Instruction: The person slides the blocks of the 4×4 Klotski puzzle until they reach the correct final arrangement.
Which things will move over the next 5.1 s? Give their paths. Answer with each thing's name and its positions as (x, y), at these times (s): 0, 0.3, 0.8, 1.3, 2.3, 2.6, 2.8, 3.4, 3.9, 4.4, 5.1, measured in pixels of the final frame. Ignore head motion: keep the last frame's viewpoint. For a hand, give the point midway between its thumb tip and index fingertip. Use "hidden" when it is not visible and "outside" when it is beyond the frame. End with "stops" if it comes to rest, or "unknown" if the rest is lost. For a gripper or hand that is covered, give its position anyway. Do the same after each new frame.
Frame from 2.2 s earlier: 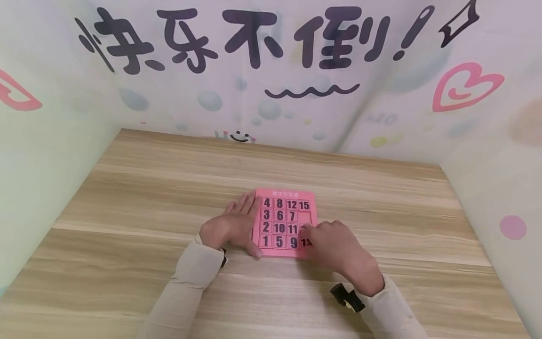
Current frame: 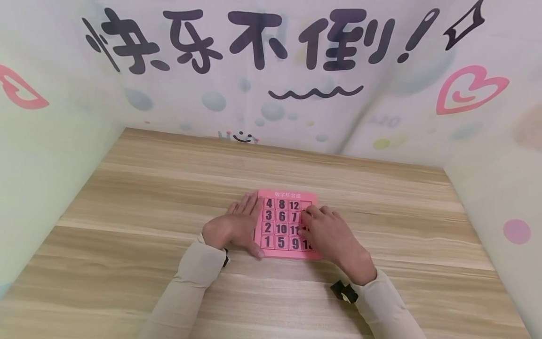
pink number 12 tile: (294, 205) (294, 205) (294, 205) (294, 205) (297, 205) (301, 205) (302, 205) (306, 205) (306, 206) hidden hidden
right hand: (299, 225) (299, 228) (300, 231) (294, 218) (288, 216) (289, 216) (290, 216) (295, 216) (298, 217) (292, 212) (274, 218)

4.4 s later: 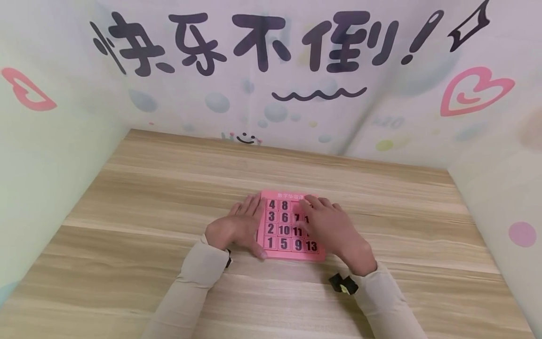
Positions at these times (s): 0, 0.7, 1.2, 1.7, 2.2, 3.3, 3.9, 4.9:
pink number 8 tile: (285, 205) (285, 206) (287, 205) (292, 205) (295, 205) hidden hidden hidden
right hand: (295, 213) (277, 219) (279, 218) (283, 217) (286, 218) (274, 218) (267, 219) (274, 219)

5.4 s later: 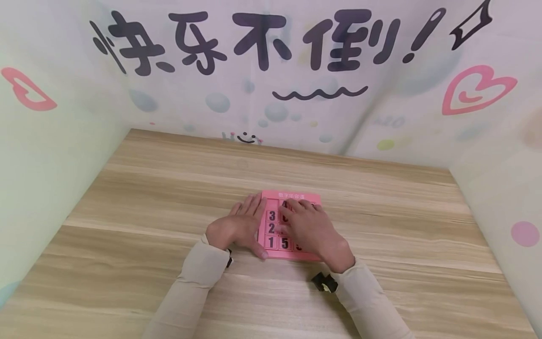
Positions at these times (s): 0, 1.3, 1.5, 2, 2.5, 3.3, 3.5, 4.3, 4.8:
pink number 3 tile: (272, 216) (273, 211) (273, 210) (272, 206) stops
right hand: (277, 218) (268, 228) (267, 226) (267, 223) (268, 220) (269, 234) (267, 241) (265, 245) (262, 243)

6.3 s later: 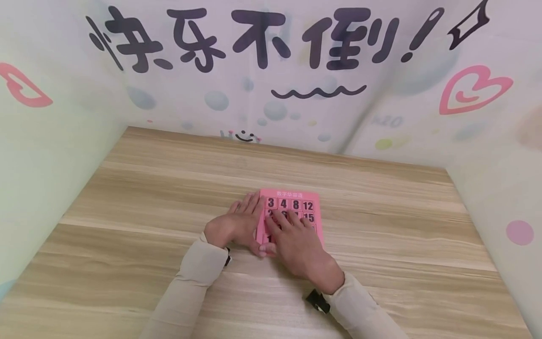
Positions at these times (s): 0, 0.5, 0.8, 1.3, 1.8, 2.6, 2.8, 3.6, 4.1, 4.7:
pink number 1 tile: (269, 240) (269, 240) (269, 241) (269, 239) (269, 238) (269, 230) stops

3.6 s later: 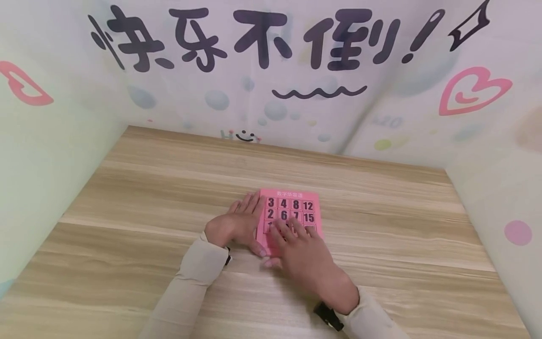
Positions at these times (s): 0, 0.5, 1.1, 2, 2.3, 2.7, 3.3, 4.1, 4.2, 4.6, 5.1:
pink number 5 tile: hidden (283, 240) (281, 240) (272, 240) stops
pink number 9 tile: hidden hidden (297, 242) hidden hidden hidden (297, 242) (296, 243) (295, 243) (291, 243) (286, 242)
right hand: (266, 245) (276, 256) (273, 258) (264, 259) (261, 259) (264, 259) (289, 258) (292, 263) (292, 263) (288, 264) (283, 264)

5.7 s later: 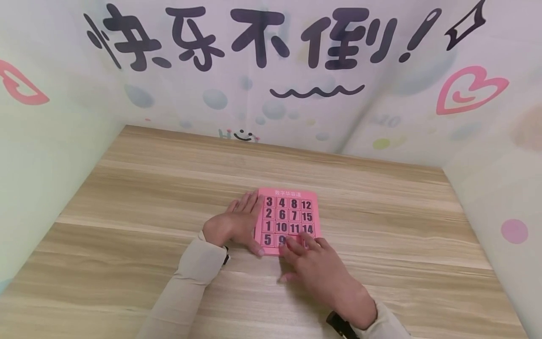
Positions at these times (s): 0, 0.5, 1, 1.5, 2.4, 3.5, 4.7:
pink number 13 tile: hidden (306, 241) (307, 242) (304, 242) (295, 241) stops
right hand: (279, 261) (297, 257) (302, 260) (298, 261) (288, 262) (299, 243) (300, 252)

